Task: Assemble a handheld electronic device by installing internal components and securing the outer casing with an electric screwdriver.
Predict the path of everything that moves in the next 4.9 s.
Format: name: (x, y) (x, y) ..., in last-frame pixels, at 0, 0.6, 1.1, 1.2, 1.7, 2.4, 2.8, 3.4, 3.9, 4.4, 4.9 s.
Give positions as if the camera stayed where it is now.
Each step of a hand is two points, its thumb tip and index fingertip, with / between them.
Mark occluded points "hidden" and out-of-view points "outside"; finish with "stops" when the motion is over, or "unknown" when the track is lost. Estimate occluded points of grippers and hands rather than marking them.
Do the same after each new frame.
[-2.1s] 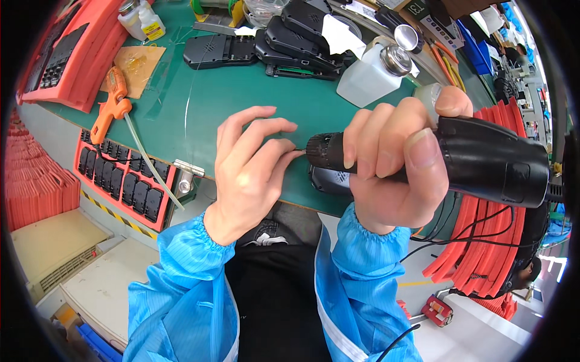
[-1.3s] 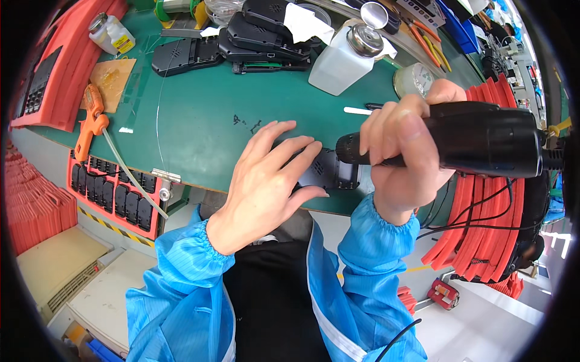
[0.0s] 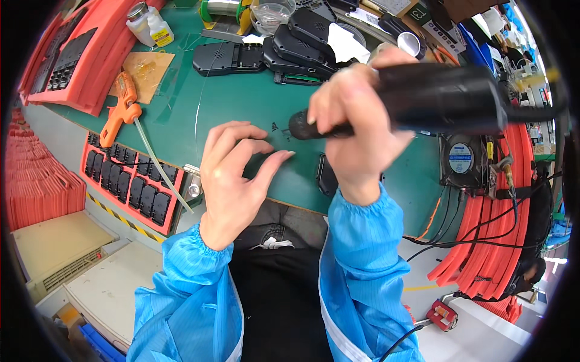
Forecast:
black electric screwdriver: (408, 101) (455, 178) (460, 194) (466, 204) (459, 224) (451, 223) (447, 131) (422, 126) (446, 147) (463, 171) (482, 182)
left hand: (280, 158)/(267, 150) (288, 163)/(290, 156) (307, 174)/(307, 146) (313, 185)/(321, 147) (333, 202)/(350, 162) (332, 201)/(350, 160) (300, 172)/(288, 156) (287, 152)/(278, 143) (290, 152)/(289, 145) (311, 172)/(313, 134) (332, 203)/(342, 158)
right hand: (346, 73)/(376, 44) (460, 173)/(469, 110) (450, 189)/(467, 132) (454, 198)/(474, 153) (430, 219)/(459, 183) (395, 227)/(443, 184) (420, 95)/(433, 65) (390, 94)/(402, 57) (436, 125)/(440, 82) (461, 155)/(465, 108) (469, 155)/(480, 130)

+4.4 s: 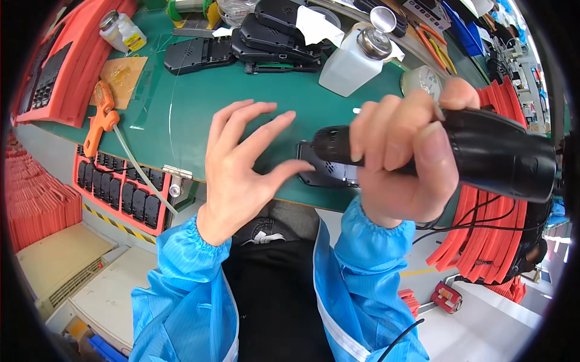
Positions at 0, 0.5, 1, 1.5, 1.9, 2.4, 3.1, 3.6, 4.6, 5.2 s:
black electric screwdriver: (451, 151) (477, 163) (475, 165) (468, 164) (476, 151) (380, 91) (443, 178) (452, 191) (478, 203) (470, 196)
left hand: (290, 162)/(288, 122) (317, 193)/(323, 146) (317, 191)/(322, 145) (318, 191)/(321, 145) (310, 190)/(301, 144) (252, 157)/(240, 145) (268, 165)/(265, 154) (273, 169)/(271, 161) (315, 192)/(325, 141) (313, 191)/(327, 143)
right hand: (447, 132)/(449, 78) (458, 133)/(469, 105) (453, 137)/(468, 116) (437, 133)/(457, 119) (489, 138)/(491, 87) (309, 75)/(339, 35) (434, 170)/(453, 70) (445, 189)/(466, 80) (464, 190)/(481, 160) (433, 176)/(460, 156)

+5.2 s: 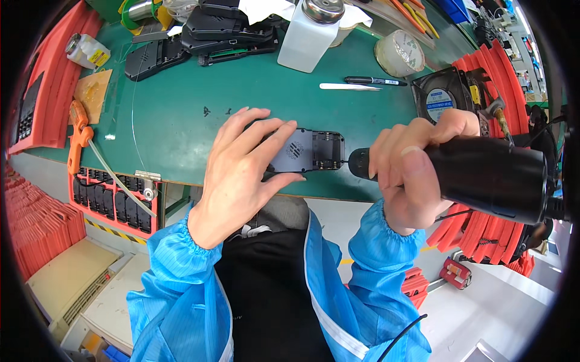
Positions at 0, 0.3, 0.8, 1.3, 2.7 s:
black electric screwdriver: (455, 174) (456, 177) (455, 52) (399, 15) (399, 15)
black handheld device: (304, 150) (304, 150) (305, 151) (310, 165) (303, 173)
left hand: (286, 178)/(291, 125) (286, 178)/(290, 127) (286, 178)/(296, 111) (289, 195)/(277, 111) (266, 165)/(271, 132)
right hand: (407, 149)/(442, 122) (399, 163)/(438, 119) (439, 16)/(450, 21) (346, 168)/(348, 150) (322, 197)/(343, 175)

